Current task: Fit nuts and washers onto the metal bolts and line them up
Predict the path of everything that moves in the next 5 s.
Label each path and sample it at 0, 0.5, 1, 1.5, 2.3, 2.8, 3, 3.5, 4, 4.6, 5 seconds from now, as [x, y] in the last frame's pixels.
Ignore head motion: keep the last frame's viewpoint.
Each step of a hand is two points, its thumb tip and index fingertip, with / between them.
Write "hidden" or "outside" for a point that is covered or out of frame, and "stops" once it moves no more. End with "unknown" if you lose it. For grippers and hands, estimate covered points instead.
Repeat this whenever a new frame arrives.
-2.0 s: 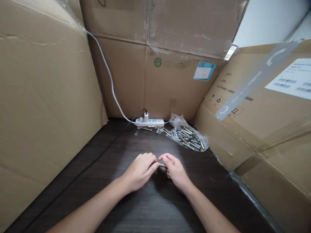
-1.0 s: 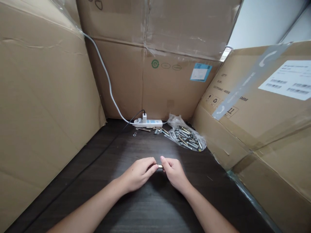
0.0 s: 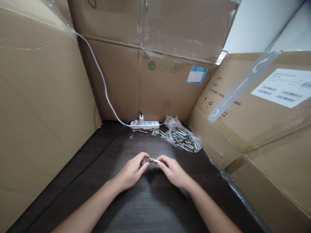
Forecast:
metal expansion bolt with nut: [155, 161] [181, 130] hidden hidden hidden hidden hidden hidden hidden hidden hidden
long threaded metal bolt: [141, 132] [141, 132] [141, 132] [145, 140] [154, 156] [154, 160] [155, 158] [155, 161] [154, 160] [160, 145] [155, 131]
flat silver washer: [131, 137] [131, 137] [131, 137] [131, 137] [127, 149] [136, 166] stops
small spring washer: [133, 135] [133, 135] [133, 135] [132, 139] [131, 146] [139, 156] [139, 156] [143, 161] [144, 160] [141, 161] [139, 161]
left hand: [148, 163]/[149, 161] [145, 163]/[147, 167] [145, 164]/[146, 169] [135, 157]/[136, 161] [127, 152]/[131, 144] [132, 154]/[134, 147] [132, 154]/[135, 153] [140, 163]/[144, 160] [145, 161]/[144, 161] [141, 162]/[141, 162] [139, 163]/[140, 162]
right hand: [160, 160]/[158, 164] [181, 131]/[181, 132] [144, 133]/[141, 131] [136, 136]/[130, 133] [157, 157]/[152, 156] [159, 161]/[154, 162] [160, 161]/[156, 161] [160, 161]/[155, 162] [158, 163]/[154, 162] [157, 147]/[157, 148] [154, 133]/[152, 132]

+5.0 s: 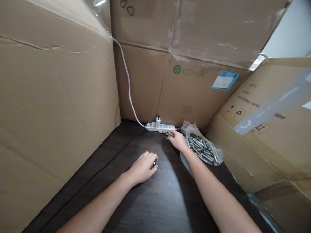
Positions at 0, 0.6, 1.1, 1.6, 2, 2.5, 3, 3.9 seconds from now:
long threaded metal bolt: [172, 135] [158, 137] [166, 159] [176, 171] [175, 166] [172, 171] [172, 169] [171, 166]
metal bolt sleeve: [163, 133] [155, 138] [162, 158] [166, 163] [166, 161] [170, 170] hidden hidden
left hand: [156, 166]/[157, 165] [157, 165]/[157, 164] [155, 160]/[156, 156] [164, 163]/[161, 165] [162, 158]/[161, 163] [170, 174]/[169, 174] [169, 172]/[166, 178] [156, 166]/[161, 164]
right hand: [170, 137]/[168, 135] [160, 140]/[158, 137] [169, 163]/[164, 157] [170, 170]/[168, 165] [173, 169]/[171, 169] [171, 176]/[171, 174] [171, 169]/[172, 176] [173, 164]/[171, 171]

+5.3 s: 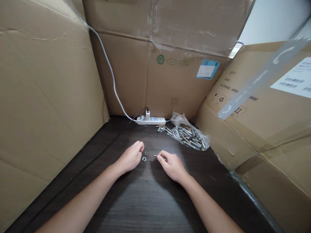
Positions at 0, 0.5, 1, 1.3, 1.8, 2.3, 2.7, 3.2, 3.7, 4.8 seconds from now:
left hand: [138, 154]/[141, 154] [145, 131]/[147, 125] [145, 131]/[145, 128] [146, 132]/[146, 130] [149, 136]/[145, 135] [148, 133]/[143, 134] [147, 133]/[144, 128] [145, 135]/[144, 131] [152, 135]/[150, 132] [149, 137]/[148, 135]

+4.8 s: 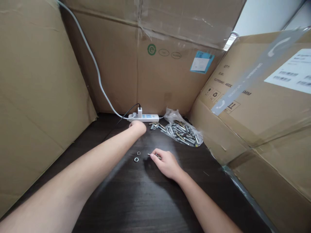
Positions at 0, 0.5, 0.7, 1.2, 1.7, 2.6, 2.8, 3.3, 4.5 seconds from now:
long threaded metal bolt: [156, 156] [156, 156] [156, 156] [156, 156] [156, 156] [168, 145] [168, 145] [166, 147] [153, 157]
flat silver washer: [136, 159] [136, 159] [136, 159] [136, 159] [136, 159] [136, 159] [136, 159] [136, 159] [151, 155]
right hand: [152, 155]/[152, 159] [152, 155]/[152, 159] [152, 155]/[152, 159] [152, 155]/[152, 159] [152, 155]/[152, 159] [168, 143]/[166, 148] [167, 143]/[165, 148] [164, 145]/[163, 151] [152, 155]/[152, 164]

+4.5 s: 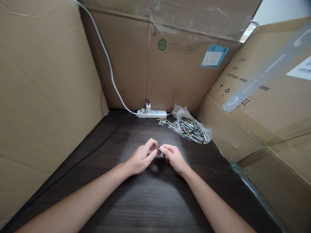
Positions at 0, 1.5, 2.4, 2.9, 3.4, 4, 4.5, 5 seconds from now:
left hand: [158, 150]/[157, 151] [154, 150]/[154, 152] [158, 150]/[155, 152] [156, 149]/[156, 150] [157, 149]/[154, 156] [156, 148]/[151, 157] [157, 151]/[159, 147] [155, 152]/[157, 151]
right hand: [160, 147]/[160, 156] [156, 157]/[154, 154] [159, 153]/[158, 152] [159, 152]/[158, 152] [158, 154]/[158, 154] [157, 156]/[156, 153] [160, 152]/[159, 152] [159, 154]/[158, 153]

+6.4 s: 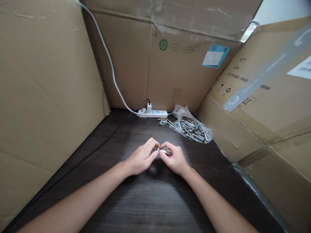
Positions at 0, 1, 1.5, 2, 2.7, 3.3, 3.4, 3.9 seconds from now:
long threaded metal bolt: [165, 151] [165, 151] [171, 141] [191, 120] hidden hidden hidden hidden
metal bolt sleeve: [165, 151] [165, 151] [172, 141] hidden hidden hidden hidden hidden
small metal hex nut: [158, 149] [163, 142] [166, 139] hidden hidden hidden hidden hidden
bunch of loose bolt parts: [165, 122] [165, 122] [165, 122] [165, 122] [165, 122] [165, 127] [165, 130] [167, 133]
left hand: [158, 151]/[160, 151] [157, 147]/[156, 153] [154, 146]/[156, 144] [147, 144]/[150, 144] [146, 145]/[149, 146] [147, 146]/[151, 148] stops
right hand: [160, 152]/[160, 153] [160, 153]/[160, 152] [169, 141]/[169, 142] [190, 121]/[190, 120] [167, 120]/[166, 121] [169, 127]/[161, 126] [169, 129]/[161, 128] [169, 121]/[167, 120]

